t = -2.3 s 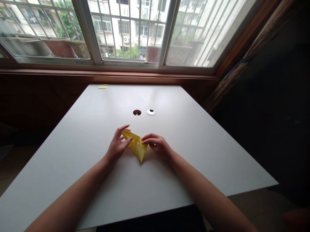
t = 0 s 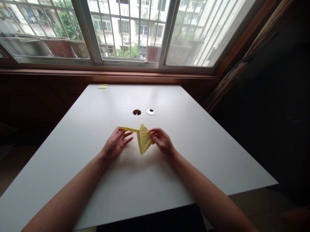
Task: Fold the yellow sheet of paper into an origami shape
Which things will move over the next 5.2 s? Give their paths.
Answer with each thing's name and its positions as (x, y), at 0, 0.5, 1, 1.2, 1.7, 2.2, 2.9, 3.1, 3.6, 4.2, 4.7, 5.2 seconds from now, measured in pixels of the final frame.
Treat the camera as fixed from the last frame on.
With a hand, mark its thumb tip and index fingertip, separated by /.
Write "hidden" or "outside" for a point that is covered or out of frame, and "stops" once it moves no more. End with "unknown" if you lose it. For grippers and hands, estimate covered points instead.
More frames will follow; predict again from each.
yellow origami paper: (143, 138) (136, 134) (140, 137) (139, 134) (140, 144) (139, 142) (140, 143) (140, 145) (137, 146) (138, 149) (137, 148) (139, 142)
left hand: (125, 130)/(127, 129) (130, 135)/(134, 130) (135, 142)/(139, 137) (133, 138)/(130, 131) (136, 141)/(136, 136) (137, 144)/(139, 139) (138, 148)/(139, 134) (137, 142)/(139, 137) (134, 138)/(133, 132) (136, 143)/(132, 133) stops
right hand: (152, 136)/(150, 132) (149, 142)/(145, 137) (148, 137)/(148, 128) (148, 138)/(147, 129) (148, 137)/(145, 131) (145, 142)/(144, 137) (147, 141)/(145, 134) (146, 142)/(144, 134) (144, 142)/(142, 135) (142, 142)/(142, 136) (142, 143)/(142, 137) (147, 136)/(148, 133)

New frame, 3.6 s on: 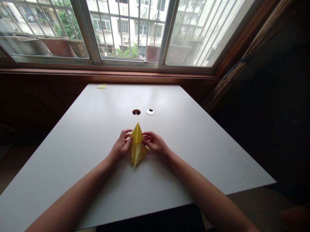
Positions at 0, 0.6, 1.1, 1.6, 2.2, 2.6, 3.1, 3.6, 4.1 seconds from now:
left hand: (134, 138)/(133, 132) (136, 143)/(132, 133) (134, 143)/(131, 133) (136, 143)/(131, 133) (131, 143)/(131, 133) (131, 141)/(129, 137) (135, 142)/(133, 140) (136, 143)/(134, 140) (136, 143)/(134, 137)
right hand: (143, 142)/(142, 135) (142, 142)/(142, 136) (142, 143)/(142, 137) (147, 136)/(148, 133) (146, 138)/(146, 134) (142, 143)/(143, 142) (137, 145)/(143, 141) (142, 141)/(145, 137) (147, 139)/(145, 135)

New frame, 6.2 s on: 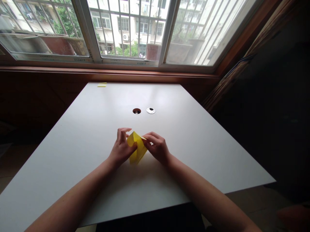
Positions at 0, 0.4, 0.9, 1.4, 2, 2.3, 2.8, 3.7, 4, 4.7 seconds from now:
yellow origami paper: (138, 147) (137, 142) (140, 140) (140, 141) (139, 139) (140, 138) (142, 137) (138, 135) (137, 137) (137, 138)
left hand: (136, 143)/(132, 131) (129, 138)/(134, 131) (131, 140)/(137, 134) (137, 141)/(137, 131) (135, 137)/(134, 128) (133, 135)/(133, 132) (134, 139)/(136, 132) (131, 134)/(133, 139) (130, 133)/(133, 135) (133, 138)/(135, 130)
right hand: (145, 141)/(141, 140) (148, 139)/(144, 136) (151, 138)/(146, 137) (152, 139)/(144, 137) (148, 138)/(146, 131) (150, 135)/(148, 131) (153, 132)/(151, 130) (148, 137)/(146, 137) (147, 140)/(146, 139) (146, 141)/(145, 140)

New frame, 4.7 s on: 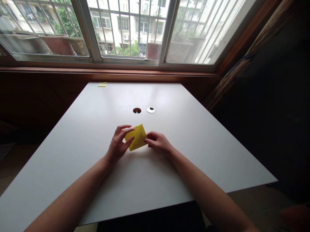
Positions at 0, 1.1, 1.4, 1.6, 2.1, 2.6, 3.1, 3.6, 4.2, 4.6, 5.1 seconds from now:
yellow origami paper: (137, 137) (139, 137) (138, 136) (139, 137) (141, 138) (140, 132) (142, 129) (139, 135) (136, 134) (143, 131) (140, 137)
left hand: (133, 137)/(134, 129) (135, 140)/(138, 139) (133, 136)/(133, 136) (131, 134)/(131, 134) (133, 136)/(132, 132) (132, 137)/(131, 128) (134, 142)/(130, 126) (126, 131)/(125, 132) (122, 128)/(123, 129) (120, 126)/(121, 122) (131, 135)/(130, 132)
right hand: (145, 141)/(145, 140) (146, 139)/(145, 138) (147, 137)/(146, 138) (149, 136)/(146, 138) (149, 137)/(148, 139) (154, 132)/(153, 134) (157, 128)/(155, 129) (157, 131)/(156, 124) (154, 134)/(154, 136) (159, 128)/(158, 129) (153, 134)/(151, 133)

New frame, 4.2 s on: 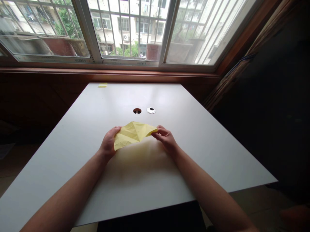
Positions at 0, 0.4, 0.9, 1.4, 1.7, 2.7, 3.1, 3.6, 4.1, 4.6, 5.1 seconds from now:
yellow origami paper: (135, 133) (142, 131) (139, 136) (136, 143) (138, 145) (140, 142) (139, 140) stops
left hand: (122, 128)/(123, 129) (119, 126)/(121, 122) (131, 135)/(130, 132) (134, 140)/(133, 139) (135, 141)/(135, 140) (136, 140)/(137, 142) (138, 146)/(139, 138) (135, 137)/(134, 133) (133, 135)/(130, 127) (136, 141)/(138, 140) (133, 137)/(135, 137)
right hand: (154, 134)/(153, 135) (159, 128)/(157, 129) (152, 134)/(151, 132) (146, 141)/(146, 128) (147, 141)/(144, 138) (143, 144)/(143, 139) (143, 140)/(143, 140) (146, 138)/(146, 139) (149, 133)/(150, 131) (149, 132)/(148, 133) (146, 139)/(145, 133)

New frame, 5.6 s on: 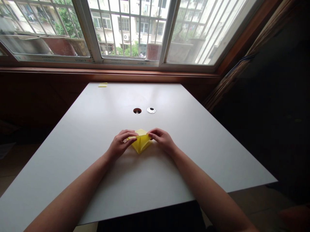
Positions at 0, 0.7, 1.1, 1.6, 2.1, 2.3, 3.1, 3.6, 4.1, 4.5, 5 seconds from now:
left hand: (135, 139)/(138, 136) (132, 136)/(135, 136) (127, 137)/(135, 137) (136, 147)/(140, 148) (139, 148)/(137, 149) (138, 148)/(137, 148) (135, 151)/(137, 153) (135, 156)/(139, 156) (137, 156)/(141, 156) (138, 156)/(145, 156) (139, 155)/(147, 152)
right hand: (150, 135)/(149, 135) (154, 132)/(151, 132) (154, 142)/(147, 138) (148, 144)/(145, 139) (146, 141)/(144, 133) (147, 139)/(145, 133) (148, 146)/(147, 145) (147, 140)/(148, 142) (147, 140)/(149, 141) (147, 139)/(150, 140) (152, 135)/(152, 136)

